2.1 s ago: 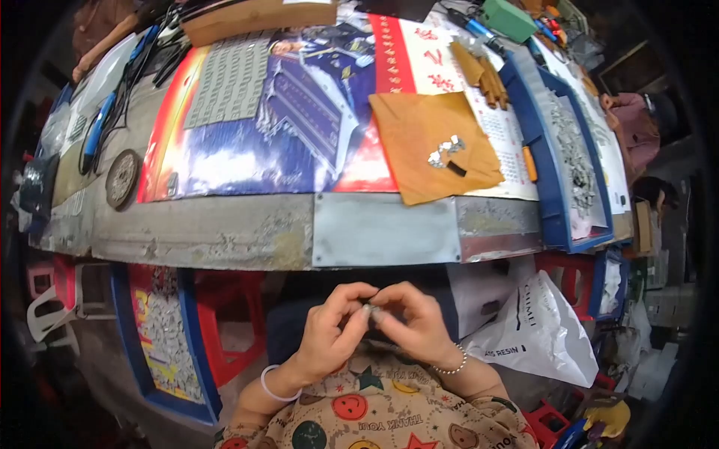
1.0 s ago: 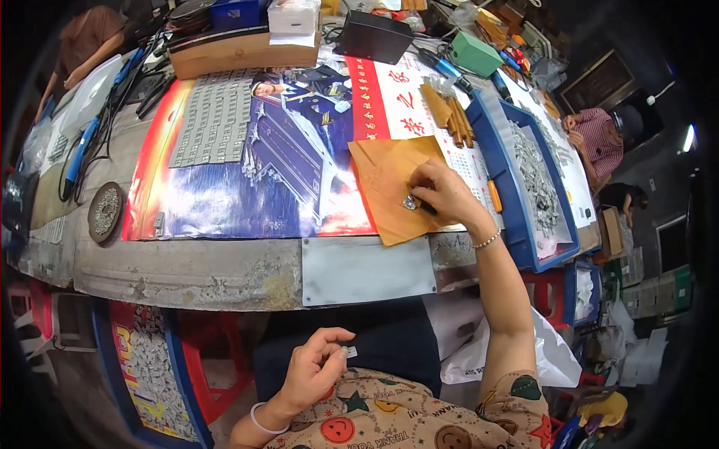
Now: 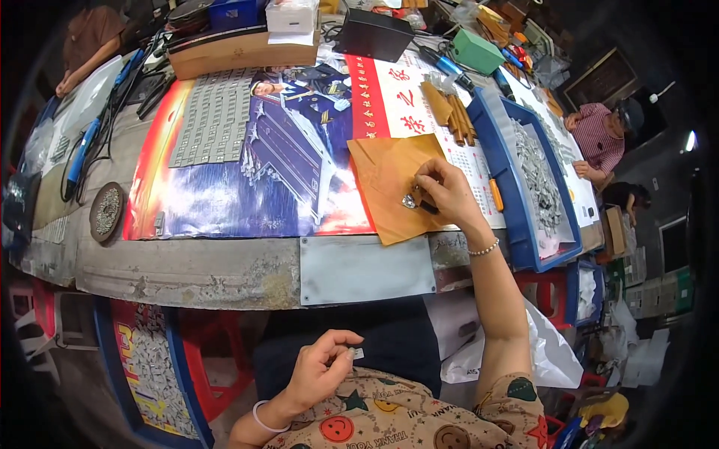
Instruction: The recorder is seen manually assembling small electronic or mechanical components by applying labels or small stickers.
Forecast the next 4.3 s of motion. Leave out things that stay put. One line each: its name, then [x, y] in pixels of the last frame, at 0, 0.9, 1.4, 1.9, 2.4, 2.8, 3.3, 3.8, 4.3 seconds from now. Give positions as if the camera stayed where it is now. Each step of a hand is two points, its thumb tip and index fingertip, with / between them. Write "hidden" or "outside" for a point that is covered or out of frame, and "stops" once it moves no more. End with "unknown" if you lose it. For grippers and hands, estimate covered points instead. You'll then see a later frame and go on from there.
small gray plastic housing: [356, 352] [350, 346] [347, 349] [346, 345] [340, 345] [337, 348] [344, 353] [336, 344] [331, 344]
tiny shiny metal insert: hidden [357, 334] [355, 339] [349, 339] [344, 338] [340, 338] [344, 345] hidden hidden
left hand: [350, 354]/[355, 342] [344, 346]/[350, 337] [340, 348]/[346, 337] [343, 345]/[344, 340] [338, 343]/[338, 341] [333, 343]/[337, 343] [338, 349]/[340, 345] [329, 346]/[326, 326] [329, 345]/[322, 332]
right hand: [421, 180]/[422, 183] [362, 339]/[351, 325] [363, 331]/[361, 327] [352, 334]/[350, 331] [347, 336]/[344, 332] [353, 327]/[344, 329] [349, 341]/[351, 341] [346, 342]/[348, 340] [335, 338]/[338, 330]

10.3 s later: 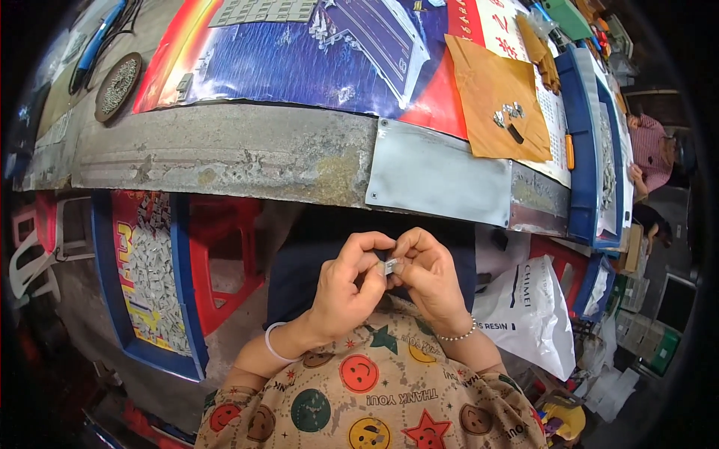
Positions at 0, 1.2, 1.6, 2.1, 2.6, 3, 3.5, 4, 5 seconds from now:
small gray plastic housing: [390, 266] [401, 292] [398, 272] outside hidden hidden hidden hidden hidden
left hand: [380, 267]/[384, 243] [388, 290]/[401, 262] [379, 271]/[390, 243] [374, 254]/[378, 229] [377, 247]/[375, 227] [380, 250]/[375, 237] [384, 253]/[377, 241] [386, 251]/[378, 246] [335, 279]/[341, 261]
right hand: [395, 267]/[397, 253] [411, 301]/[410, 281] [413, 284]/[411, 265] outside outside outside outside outside [392, 267]/[388, 256]

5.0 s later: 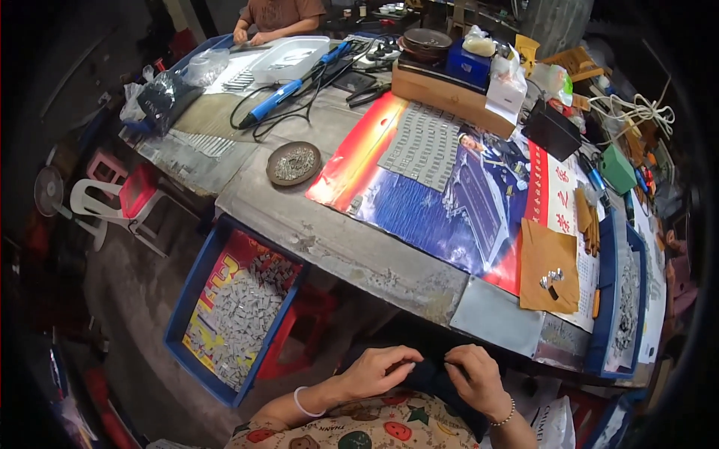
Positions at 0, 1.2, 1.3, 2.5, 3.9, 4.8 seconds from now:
small gray plastic housing: hidden [443, 324] [448, 332] [457, 380] [454, 376] [453, 375]
left hand: [410, 369]/[418, 358] [430, 309]/[433, 296] [438, 325]/[441, 313] [456, 378]/[465, 365] [451, 372]/[455, 368] [448, 372]/[455, 368]
right hand: [450, 369]/[451, 361] [440, 371]/[443, 360] [445, 369]/[447, 358] [459, 383]/[461, 389] [518, 347]/[520, 343] [551, 271]/[554, 273]

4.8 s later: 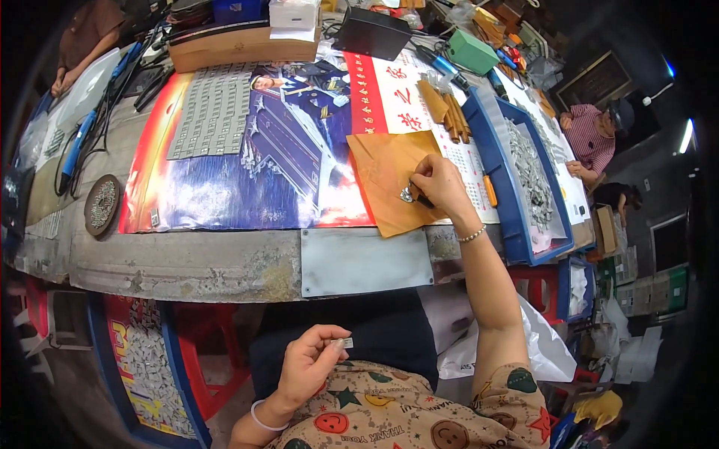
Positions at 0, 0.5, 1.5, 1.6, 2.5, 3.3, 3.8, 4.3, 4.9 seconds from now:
small gray plastic housing: [347, 342] [343, 344] [349, 354] [349, 355] [341, 346] [332, 345] [332, 356] [339, 347] [339, 348]
left hand: [339, 343]/[346, 333] [338, 343]/[344, 333] [343, 348]/[347, 346] [343, 348]/[347, 346] [332, 347]/[332, 329] [328, 350]/[325, 334] [326, 351]/[324, 344] [329, 349]/[326, 332] [328, 348]/[325, 328]
right hand: [417, 177]/[422, 179] [396, 275]/[395, 269] [359, 341]/[360, 339] [358, 345]/[360, 343] [352, 346]/[356, 346] [342, 343]/[347, 340] [337, 343]/[338, 338] [347, 338]/[337, 337] [348, 333]/[341, 336]

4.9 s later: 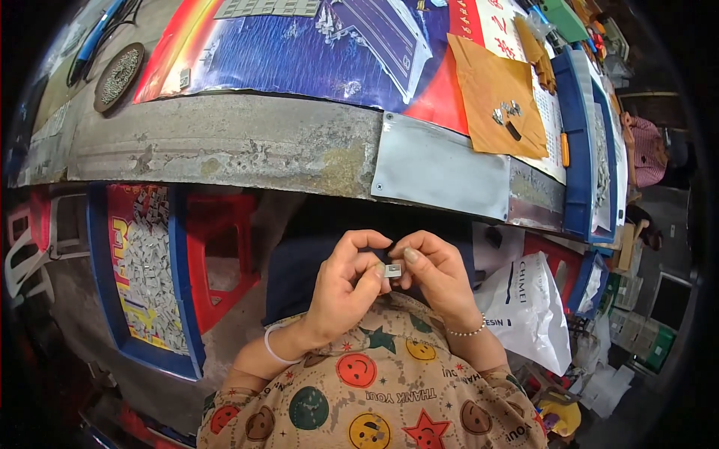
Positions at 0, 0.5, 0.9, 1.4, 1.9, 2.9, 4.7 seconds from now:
left hand: [379, 267]/[381, 242] [383, 270]/[385, 242] [382, 267]/[387, 238] [371, 255]/[377, 228] [381, 267]/[386, 235] [372, 256]/[378, 228] [366, 234]/[376, 223]
right hand: [407, 253]/[395, 255] [409, 279]/[407, 260] [404, 282]/[406, 264] [395, 273]/[395, 256] [402, 274]/[398, 264] [397, 276]/[395, 255] outside

